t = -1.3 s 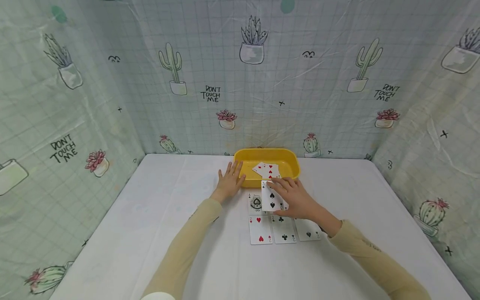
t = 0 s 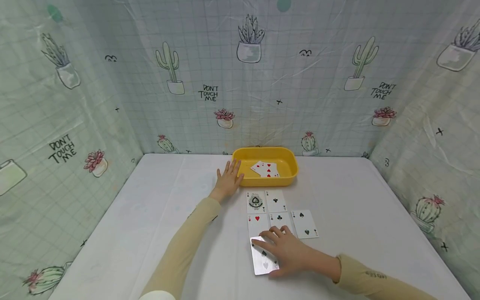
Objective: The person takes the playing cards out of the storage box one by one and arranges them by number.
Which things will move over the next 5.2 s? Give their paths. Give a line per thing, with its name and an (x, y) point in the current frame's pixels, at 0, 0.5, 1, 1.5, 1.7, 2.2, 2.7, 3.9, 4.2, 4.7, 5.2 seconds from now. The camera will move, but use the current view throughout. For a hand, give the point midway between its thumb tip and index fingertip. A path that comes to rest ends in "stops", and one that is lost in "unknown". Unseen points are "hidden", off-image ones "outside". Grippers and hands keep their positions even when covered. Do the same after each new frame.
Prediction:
three of spades playing card: (265, 255) (263, 265) stops
right hand: (257, 260) (256, 270) (254, 270) (254, 269) (254, 265) (264, 218) (275, 179) (270, 164) (270, 166) (268, 170) (270, 170)

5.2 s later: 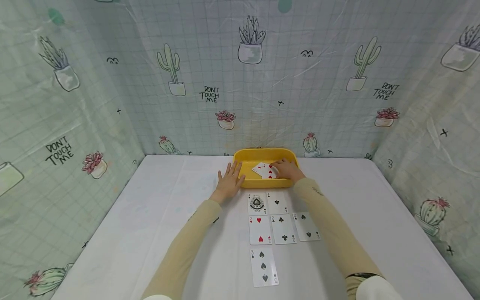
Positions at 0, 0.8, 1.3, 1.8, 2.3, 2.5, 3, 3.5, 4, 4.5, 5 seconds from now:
three of hearts playing card: (270, 172) (270, 172) (270, 168) (271, 164) (271, 161) (271, 162) (276, 167) (280, 179) (286, 197) (288, 222) (290, 253)
right hand: (272, 171) (271, 172) (270, 167) (270, 165) (270, 161) (271, 162) (276, 168) (280, 181) (286, 198) (288, 223) (287, 255)

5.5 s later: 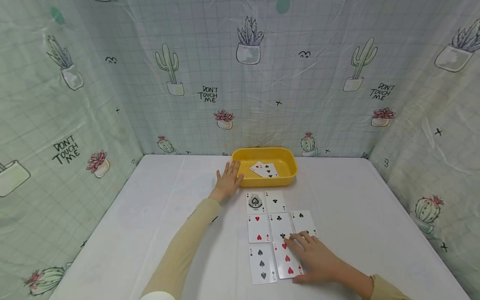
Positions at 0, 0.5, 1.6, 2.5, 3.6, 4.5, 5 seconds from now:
right hand: (285, 261) (286, 262) (289, 243) (283, 192) (274, 168) (268, 168) (268, 170)

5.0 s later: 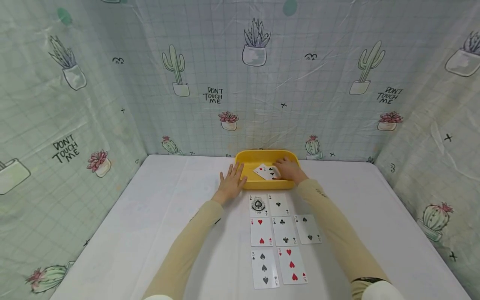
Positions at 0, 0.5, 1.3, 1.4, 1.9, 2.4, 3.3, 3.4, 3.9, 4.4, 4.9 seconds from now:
three of clubs playing card: (271, 172) (272, 173) (271, 173) (271, 173) (273, 172) (279, 162) (291, 188) (294, 192) (307, 224) (315, 246) (316, 257)
right hand: (272, 172) (273, 172) (271, 172) (271, 172) (273, 171) (275, 164) (288, 190) (291, 194) (304, 225) (310, 250) (310, 258)

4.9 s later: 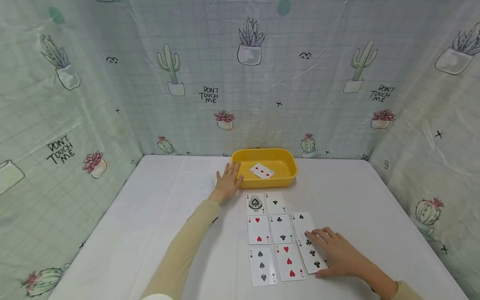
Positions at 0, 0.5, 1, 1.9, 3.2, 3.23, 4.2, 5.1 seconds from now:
right hand: (307, 255) (308, 259) (308, 258) (290, 188) (266, 167) (266, 167) (264, 170) (250, 168)

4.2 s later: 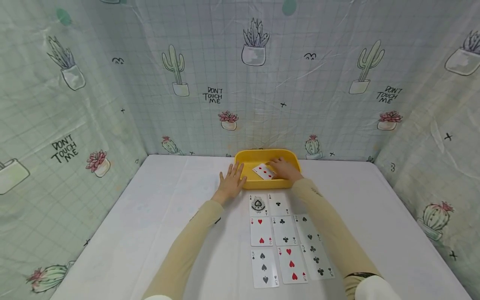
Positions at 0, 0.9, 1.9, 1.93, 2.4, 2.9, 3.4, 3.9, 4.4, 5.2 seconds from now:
three of diamonds playing card: (265, 172) hidden (265, 170) (265, 170) (266, 171) (268, 165) (271, 161) (282, 164) (302, 175) (331, 213)
right hand: (268, 171) (253, 169) (263, 167) (264, 167) (265, 167) (265, 164) (267, 161) (279, 164) (298, 175) (328, 214)

